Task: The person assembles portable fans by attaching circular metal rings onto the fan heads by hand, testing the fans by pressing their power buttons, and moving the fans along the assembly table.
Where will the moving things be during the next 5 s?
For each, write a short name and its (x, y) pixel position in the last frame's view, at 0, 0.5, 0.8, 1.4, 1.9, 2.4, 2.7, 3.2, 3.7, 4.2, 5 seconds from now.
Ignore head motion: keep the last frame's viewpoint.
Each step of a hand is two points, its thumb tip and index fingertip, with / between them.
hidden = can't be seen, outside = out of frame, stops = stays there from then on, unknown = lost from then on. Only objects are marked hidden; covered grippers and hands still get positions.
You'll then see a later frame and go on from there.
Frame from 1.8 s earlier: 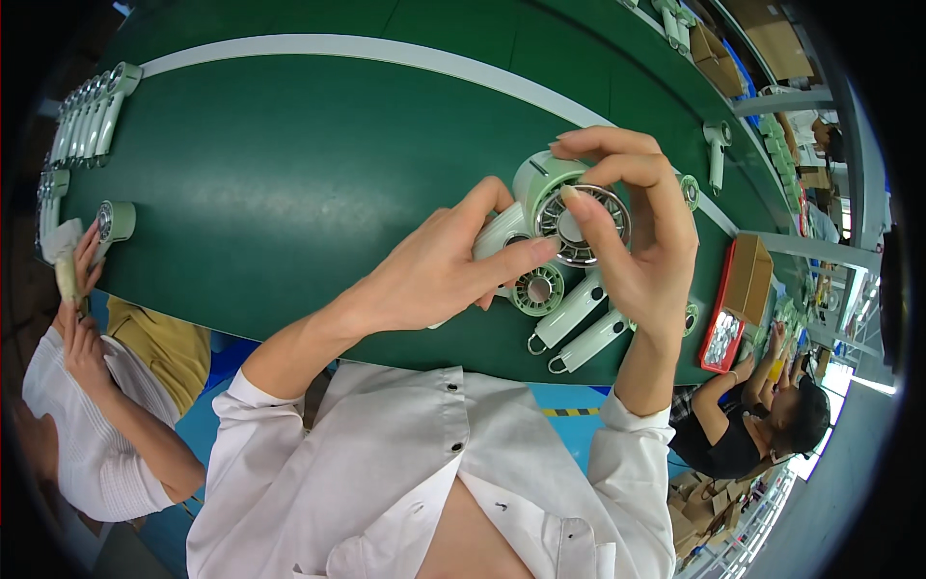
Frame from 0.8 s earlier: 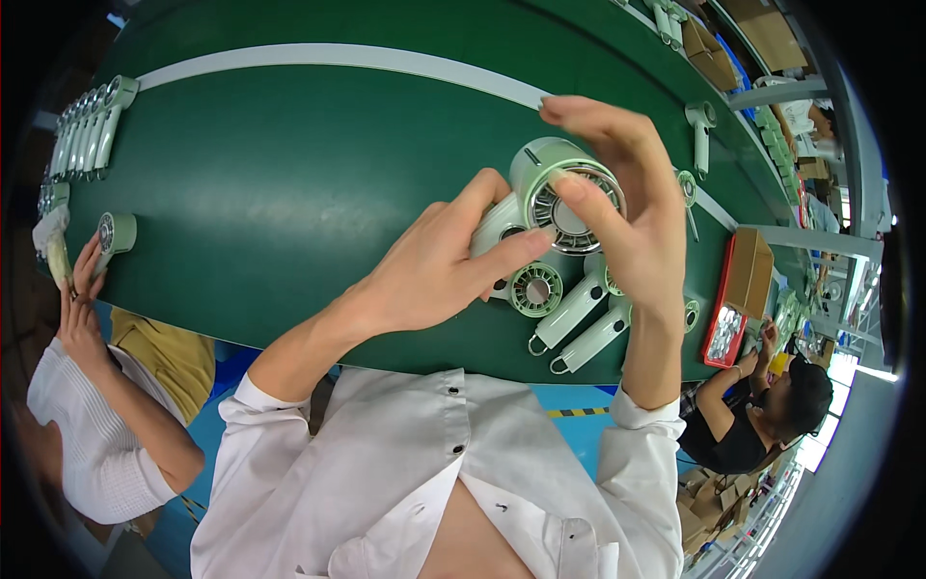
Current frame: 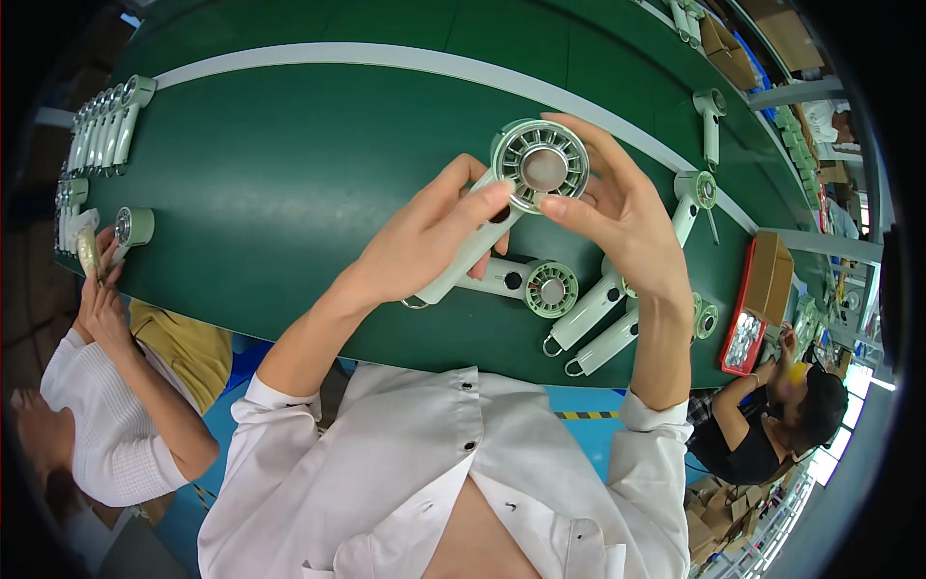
mint green handheld fan: (499, 210) (491, 186) (387, 148) (239, 129) (261, 119) stops
chrome grille ring: (543, 168) (530, 161) (410, 93) (236, 93) (260, 77) stops
mint green handheld fan: (710, 123) (710, 123) (710, 123) (710, 123) (710, 123) (665, 93) (659, 80) (648, 134) (669, 227) (675, 259) (661, 272)
left hand: (511, 188)/(493, 207) (507, 179)/(479, 198) (426, 144)/(399, 143) (257, 116)/(237, 123) (474, 67)/(453, 73) (666, 98)/(627, 71) (654, 84)/(632, 69) (609, 161)/(588, 120) (630, 243)/(615, 208) (647, 280)/(626, 243) (646, 290)/(630, 261)
right hand: (546, 209)/(548, 122) (526, 203)/(532, 117) (566, 200)/(570, 138) (615, 248)/(616, 221) (706, 302)/(696, 296) (700, 352)/(690, 349) (698, 339)/(688, 335) (670, 276)/(662, 274) (682, 247)/(706, 226) (677, 253)/(703, 228) (662, 293)/(674, 261)

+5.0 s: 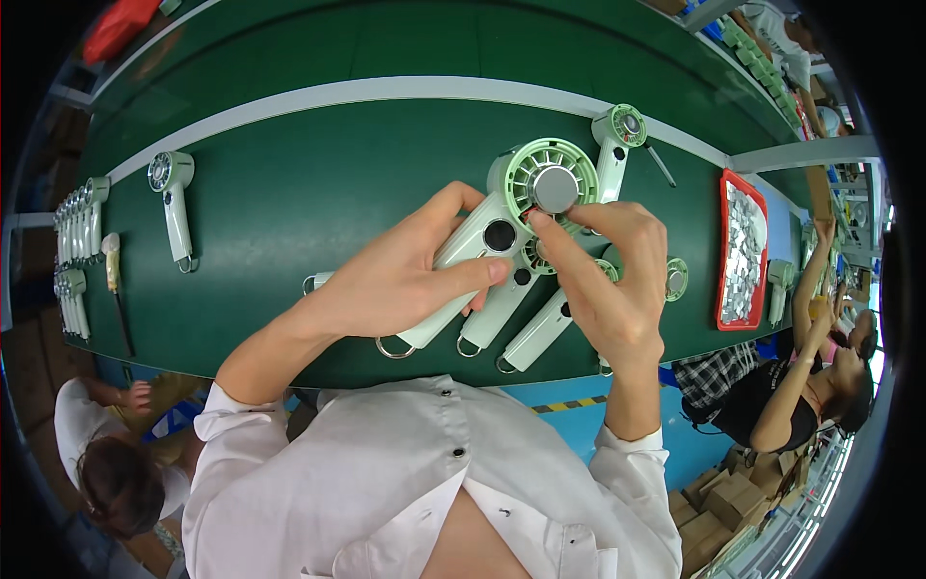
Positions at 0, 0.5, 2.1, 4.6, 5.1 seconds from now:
mint green handheld fan: (492, 242) (486, 237) (492, 147) stops
left hand: (508, 266)/(497, 235) (501, 264)/(487, 227) (177, 533)/(118, 494) (184, 221)/(159, 222) (196, 191)/(176, 196)
right hand: (560, 261)/(540, 219) (536, 255)/(526, 226) (175, 348)/(190, 351) unknown

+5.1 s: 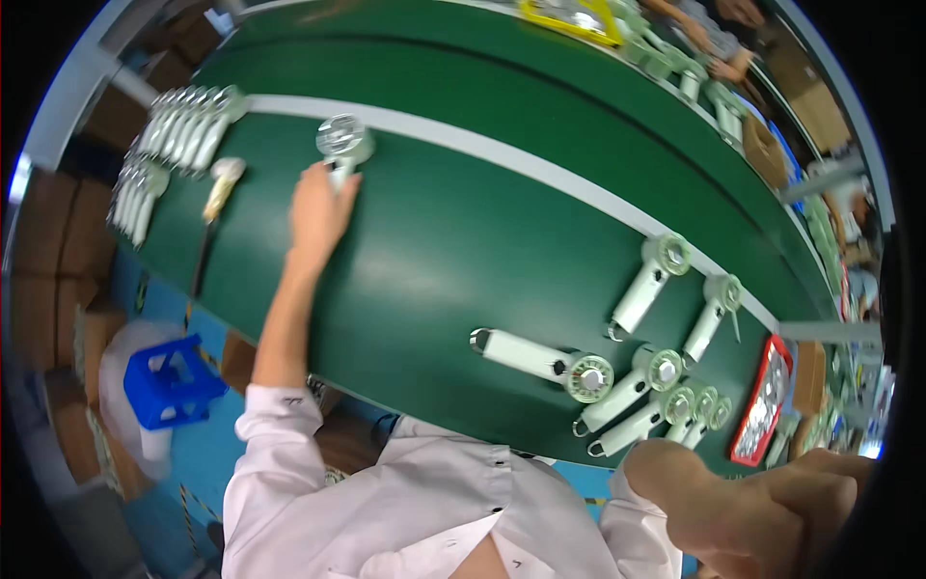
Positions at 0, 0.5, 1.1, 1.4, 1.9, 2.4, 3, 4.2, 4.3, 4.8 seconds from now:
mint green handheld fan: (546, 362) (546, 362) (519, 324) (508, 312) (500, 308) (503, 309) (505, 320) (538, 338) (538, 337) (567, 361)
mint green handheld fan: (692, 424) (692, 424) (678, 415) (664, 408) (657, 405) (655, 402) (661, 408) stops
mint green handheld fan: (706, 427) (706, 427) (698, 422) (686, 415) stops
left hand: (356, 178)/(328, 169) (448, 243)/(445, 204) (524, 338)/(511, 310) (520, 324)/(499, 302) (514, 320)/(487, 301) (519, 322)/(491, 300) (598, 410)/(581, 393) (507, 354)/(512, 304) (508, 346)/(514, 300) (562, 342)/(573, 305)

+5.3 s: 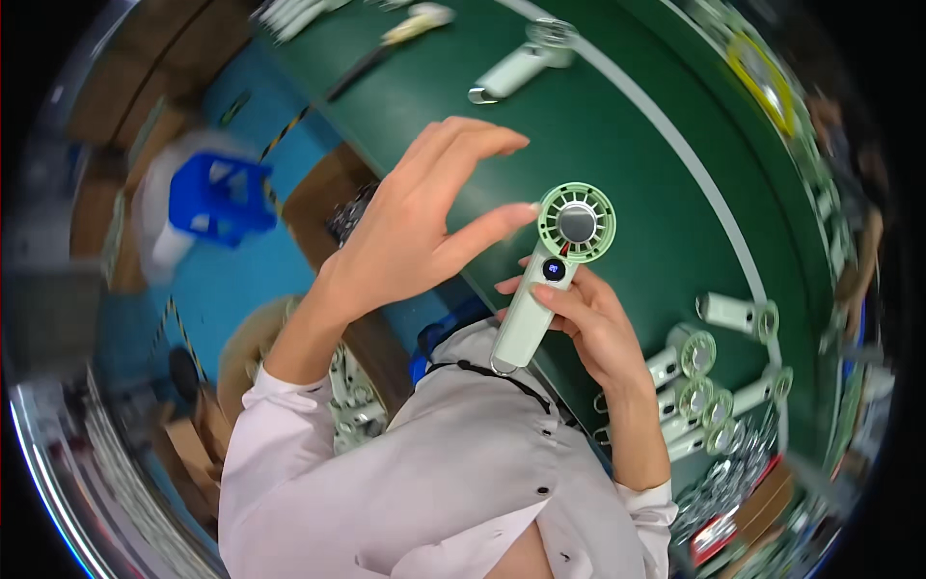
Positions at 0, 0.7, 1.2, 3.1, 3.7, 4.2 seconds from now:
mint green handheld fan: (738, 314) (738, 314) (738, 314) (738, 314) (738, 314) (732, 283)
mint green handheld fan: (550, 276) (412, 282) (307, 356) hidden hidden hidden
mint green handheld fan: (666, 368) hidden hidden (653, 331) (612, 289) (614, 274)
mint green handheld fan: (668, 405) hidden hidden (648, 365) (634, 314) (631, 314)
mint green handheld fan: (692, 421) hidden hidden (684, 383) (666, 329) (666, 329)
mint green handheld fan: (699, 440) hidden hidden (691, 405) (676, 359) (675, 362)
mint green handheld fan: (760, 391) (760, 391) (760, 391) (760, 391) (760, 391) (755, 365)
left hand: (511, 209)/(518, 146) (388, 266)/(345, 228) (288, 359)/(276, 381) (677, 347)/(714, 317) (646, 300)/(680, 259) (723, 303)/(715, 265)
right hand: (539, 284)/(524, 265) (398, 293)/(394, 294) (404, 264)/(410, 261) (663, 396)/(693, 415) (662, 371)/(688, 376) (742, 362)/(750, 375)

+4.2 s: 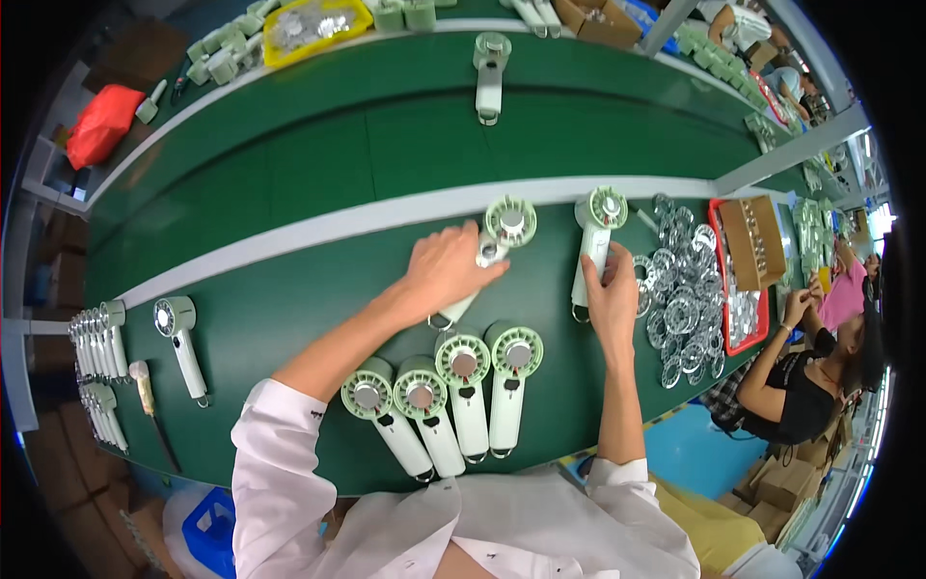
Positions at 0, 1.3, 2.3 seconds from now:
mint green handheld fan: (482, 258) (510, 223) (510, 223)
mint green handheld fan: (596, 246) (543, 275) (543, 275)
mint green handheld fan: (491, 75) (438, 74) (615, 231)
left hand: (504, 265)/(466, 243) (455, 88)/(428, 84) (587, 264)/(581, 204)
right hand: (585, 256)/(607, 244) (617, 280)/(613, 274) (584, 229)/(568, 204)

